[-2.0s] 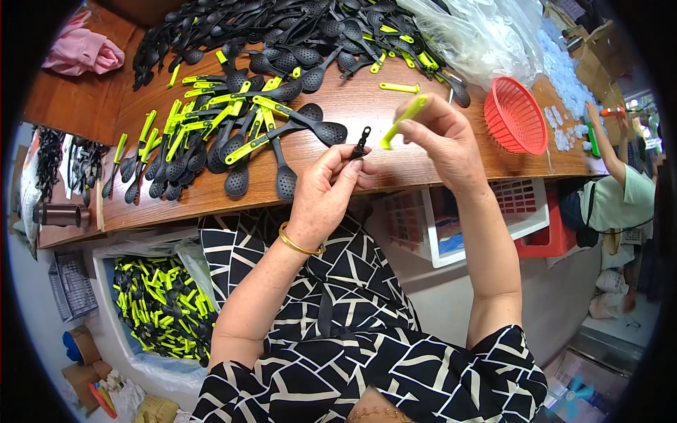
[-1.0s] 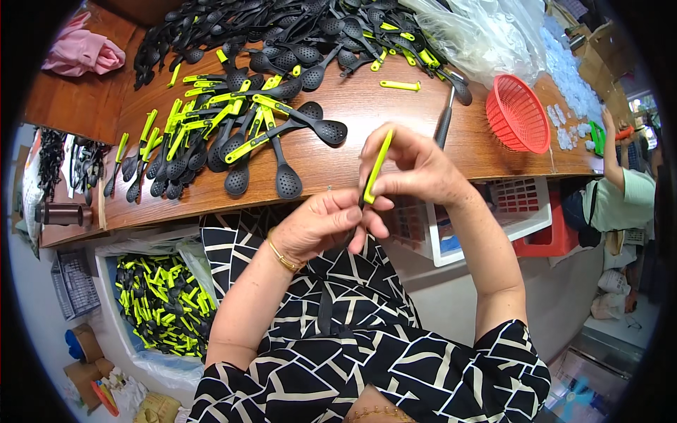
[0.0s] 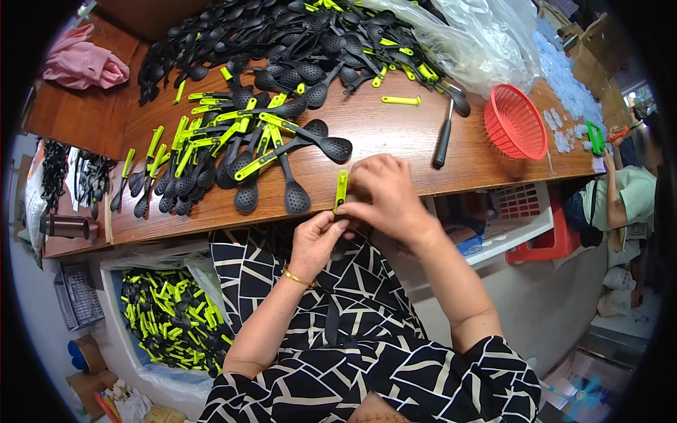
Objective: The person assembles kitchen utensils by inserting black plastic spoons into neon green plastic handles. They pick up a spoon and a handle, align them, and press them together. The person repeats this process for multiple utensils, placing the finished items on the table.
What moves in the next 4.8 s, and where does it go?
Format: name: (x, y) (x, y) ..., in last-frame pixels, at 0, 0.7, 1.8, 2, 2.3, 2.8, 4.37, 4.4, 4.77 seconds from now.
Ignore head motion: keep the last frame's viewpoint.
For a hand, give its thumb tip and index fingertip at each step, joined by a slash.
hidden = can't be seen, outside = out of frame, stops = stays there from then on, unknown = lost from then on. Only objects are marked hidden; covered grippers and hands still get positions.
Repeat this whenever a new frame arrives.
black slotted spoon: (335, 218) (294, 132) (292, 138) (292, 138) (292, 138) (292, 138) (292, 138) (292, 138) hidden
neon green handle: (341, 190) (253, 119) (256, 124) (256, 124) (256, 124) (256, 124) (256, 124) (256, 124) hidden
black slotted spoon: hidden (379, 166) (306, 187) (328, 176) (337, 184) (342, 185) (329, 214) (329, 213) (258, 150)
neon green handle: (401, 100) (401, 100) (372, 139) (357, 150) (353, 158) (358, 167) (322, 194) (324, 193) (256, 121)
left hand: (346, 222)/(352, 214) (355, 174)/(354, 136) (310, 174)/(319, 164) (330, 185)/(339, 174) (338, 191)/(347, 181) (343, 194)/(354, 184) (334, 221)/(339, 215) (333, 221)/(338, 216) (259, 156)/(247, 151)
right hand: (347, 205)/(356, 187) (381, 175)/(373, 157) (379, 152)/(376, 138) (352, 160)/(353, 151) (351, 170)/(353, 158) (357, 179)/(363, 162) (327, 214)/(332, 190) (327, 214)/(332, 192) (294, 141)/(294, 103)

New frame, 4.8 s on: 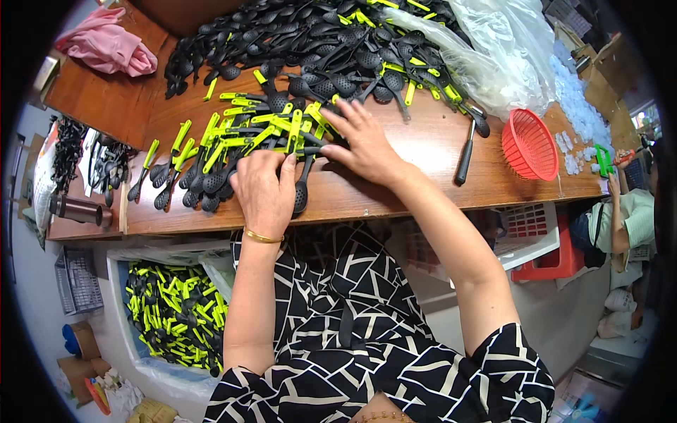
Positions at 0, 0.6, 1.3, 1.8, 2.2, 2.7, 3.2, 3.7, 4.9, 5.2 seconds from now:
pile of assembled spoons: (238, 146) (208, 145) (210, 156) stops
black slotted spoon: hidden hidden hidden (409, 89) (350, 151) (337, 162) (340, 160) (342, 186) (309, 261) (256, 167)
neon green handle: hidden hidden hidden hidden hidden (393, 101) (370, 135) (362, 156) (297, 209) (260, 130)
black slotted spoon: hidden hidden hidden (353, 130) (353, 130) (353, 130) (353, 130) (353, 130) (353, 130) (371, 126)
left hand: (291, 163)/(278, 157) (229, 156)/(225, 137) (357, 181)/(334, 128) (338, 160)/(332, 127) (342, 158)/(346, 137) (342, 161)/(348, 146) (342, 164)/(349, 152) (340, 189)/(352, 177) (306, 240)/(313, 226) (269, 170)/(237, 140)
right hand: (324, 151)/(325, 114) (273, 129)/(261, 111) (351, 145)/(344, 115) (427, 108)/(425, 94) (365, 148)/(358, 138) (396, 96)/(392, 92) (361, 143)/(363, 127) (348, 173)/(351, 152) (340, 198)/(335, 172) (382, 139)/(382, 127)

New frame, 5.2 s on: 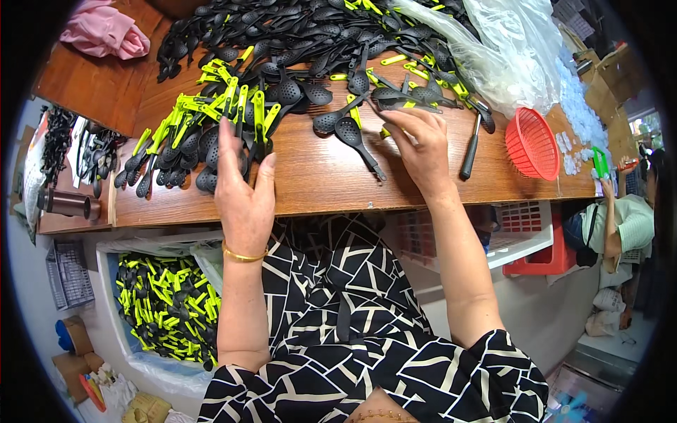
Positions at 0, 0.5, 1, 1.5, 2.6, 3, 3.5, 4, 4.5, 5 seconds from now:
black slotted spoon: (254, 153) (267, 173) stops
black slotted spoon: (379, 114) (331, 190) hidden hidden hidden hidden hidden hidden hidden hidden
black slotted spoon: (336, 116) (336, 116) (336, 116) (336, 116) (364, 79) (359, 190) (347, 204) (338, 233) (346, 229) (345, 227)
neon green handle: (385, 133) (385, 133) (385, 133) (390, 128) (427, 140) (390, 195) (366, 197) (356, 192) stops
left hand: (269, 157)/(234, 124) (328, 165)/(340, 151) (322, 171)/(328, 156) (363, 245)/(356, 237) (378, 105)/(381, 97) (356, 194)/(372, 197) (348, 207)/(351, 194) (343, 224)/(353, 225) (353, 224)/(358, 219) (350, 226)/(350, 208)
right hand: (389, 128)/(389, 115) (361, 178)/(356, 164) (331, 124)/(319, 110) (393, 131)/(392, 121) (430, 149)/(430, 138) (398, 199)/(394, 186) (379, 199)/(377, 187) (366, 205)/(353, 202) (352, 217)/(354, 206) (377, 188)/(374, 164)

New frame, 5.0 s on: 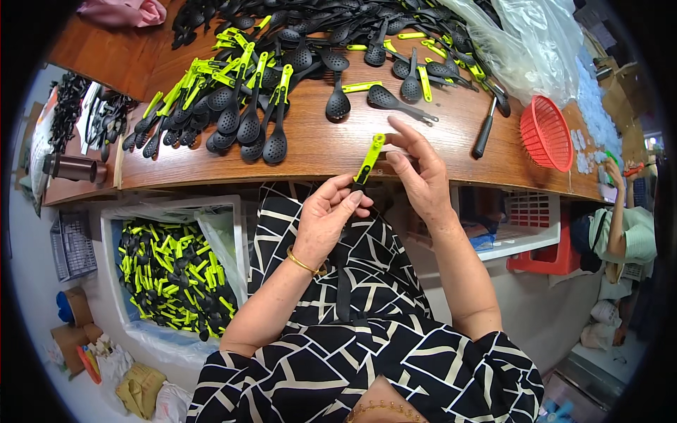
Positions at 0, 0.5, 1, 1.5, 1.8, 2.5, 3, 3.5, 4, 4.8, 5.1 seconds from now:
black slotted spoon: (352, 196) (243, 104) stops
neon green handle: (370, 158) (255, 66) stops
black slotted spoon: (397, 105) (388, 100) (353, 165) (362, 142) (369, 144) (365, 161) (361, 165) (341, 202) (343, 199) (339, 216) (343, 221)
neon green handle: (424, 84) (424, 84) (424, 84) (420, 71) (438, 70) (398, 135) (387, 140) (351, 150) (349, 160) stops
neon green handle: (361, 87) (361, 87) (361, 87) (361, 87) (361, 87) (361, 87) (361, 87) (361, 87) (361, 87) (362, 165) (358, 166)
left hand: (357, 193)/(359, 175) (258, 97)/(236, 72) (344, 132)/(369, 133) (367, 141)/(378, 131) (371, 147)/(376, 141) (372, 165)/(374, 153) (366, 168)/(368, 158) (345, 190)/(351, 187) (349, 193)/(353, 184) (345, 195)/(348, 188) (352, 198)/(353, 187)
right hand: (388, 155)/(387, 132) (401, 106)/(399, 96) (361, 171)/(352, 160) (425, 77)/(431, 77) (438, 77)/(440, 74) (394, 141)/(389, 127) (390, 147)/(382, 128) (355, 189)/(348, 177) (353, 158)/(350, 106) (369, 167)/(373, 133) (363, 168)/(360, 140)

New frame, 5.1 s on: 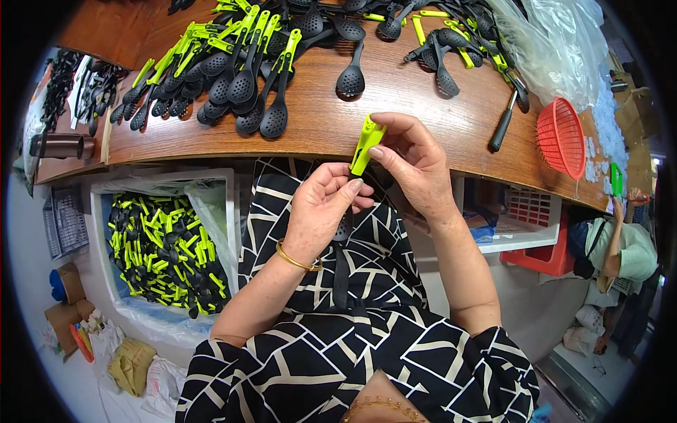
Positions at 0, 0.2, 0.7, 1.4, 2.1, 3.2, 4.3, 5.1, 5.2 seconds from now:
black slotted spoon: (346, 206) (349, 193) (347, 190) hidden hidden hidden hidden hidden hidden
black slotted spoon: (444, 73) (444, 73) (444, 73) (451, 73) (375, 120) (381, 133) (333, 167) (344, 199) (342, 203)
neon green handle: hidden hidden hidden (468, 59) (463, 52) (412, 96) (336, 140) (343, 143) (349, 146)
neon green handle: (435, 14) (435, 14) (435, 14) (435, 14) (435, 14) (435, 14) (435, 14) (431, 15) (420, 23)
left hand: (357, 181)/(359, 169) (356, 184)/(359, 169) (359, 181)/(358, 172) (184, 263)/(172, 256) (384, 112)/(382, 94) (384, 140)/(392, 120) (337, 169)/(341, 165) (345, 175)/(355, 166) (350, 178)/(358, 165)
right hand: (374, 150)/(374, 119) (374, 146)/(374, 115) (367, 159)/(379, 112) (452, 88)/(457, 77) (464, 58)/(467, 50) (407, 104)/(400, 93) (339, 163)/(348, 128) (440, 23)/(433, 15) (433, 26)/(427, 21)

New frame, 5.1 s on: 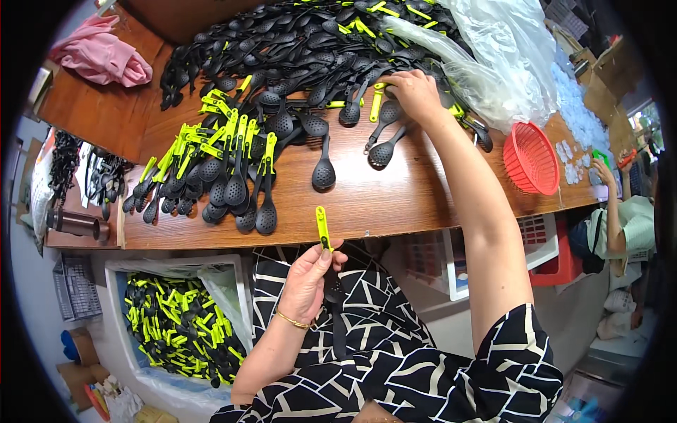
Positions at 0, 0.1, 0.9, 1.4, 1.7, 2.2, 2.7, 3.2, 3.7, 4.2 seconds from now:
black slotted spoon: (331, 275) (329, 279) (338, 268) (338, 270) (277, 187) (316, 187) stops
neon green handle: (323, 228) (328, 230) (339, 215) (340, 217) (275, 146) (281, 165) stops
neon green handle: (381, 85) (373, 94) (344, 221) (347, 221) (365, 180) (352, 214) (391, 169) (389, 179) (368, 216) (338, 218)
black slotted spoon: (324, 166) (324, 166) (324, 166) (324, 166) (324, 166) (332, 189) (345, 172) (352, 208) (350, 261) (340, 252)
left hand: (329, 254)/(338, 244) (333, 257)/(339, 243) (344, 245)/(343, 231) (344, 243)/(343, 229) (284, 180)/(268, 153) (340, 193)/(346, 180) (343, 182)/(341, 165) (357, 214)/(358, 198) (355, 246)/(378, 243) (344, 244)/(350, 238)
right hand: (390, 90)/(383, 83) (385, 93)/(380, 89) (347, 214)/(345, 199) (352, 211)/(352, 195) (357, 176)/(351, 162) (355, 224)/(342, 218) (387, 170)/(393, 144) (390, 179)/(389, 158) (368, 230)/(360, 211) (339, 239)/(339, 199)

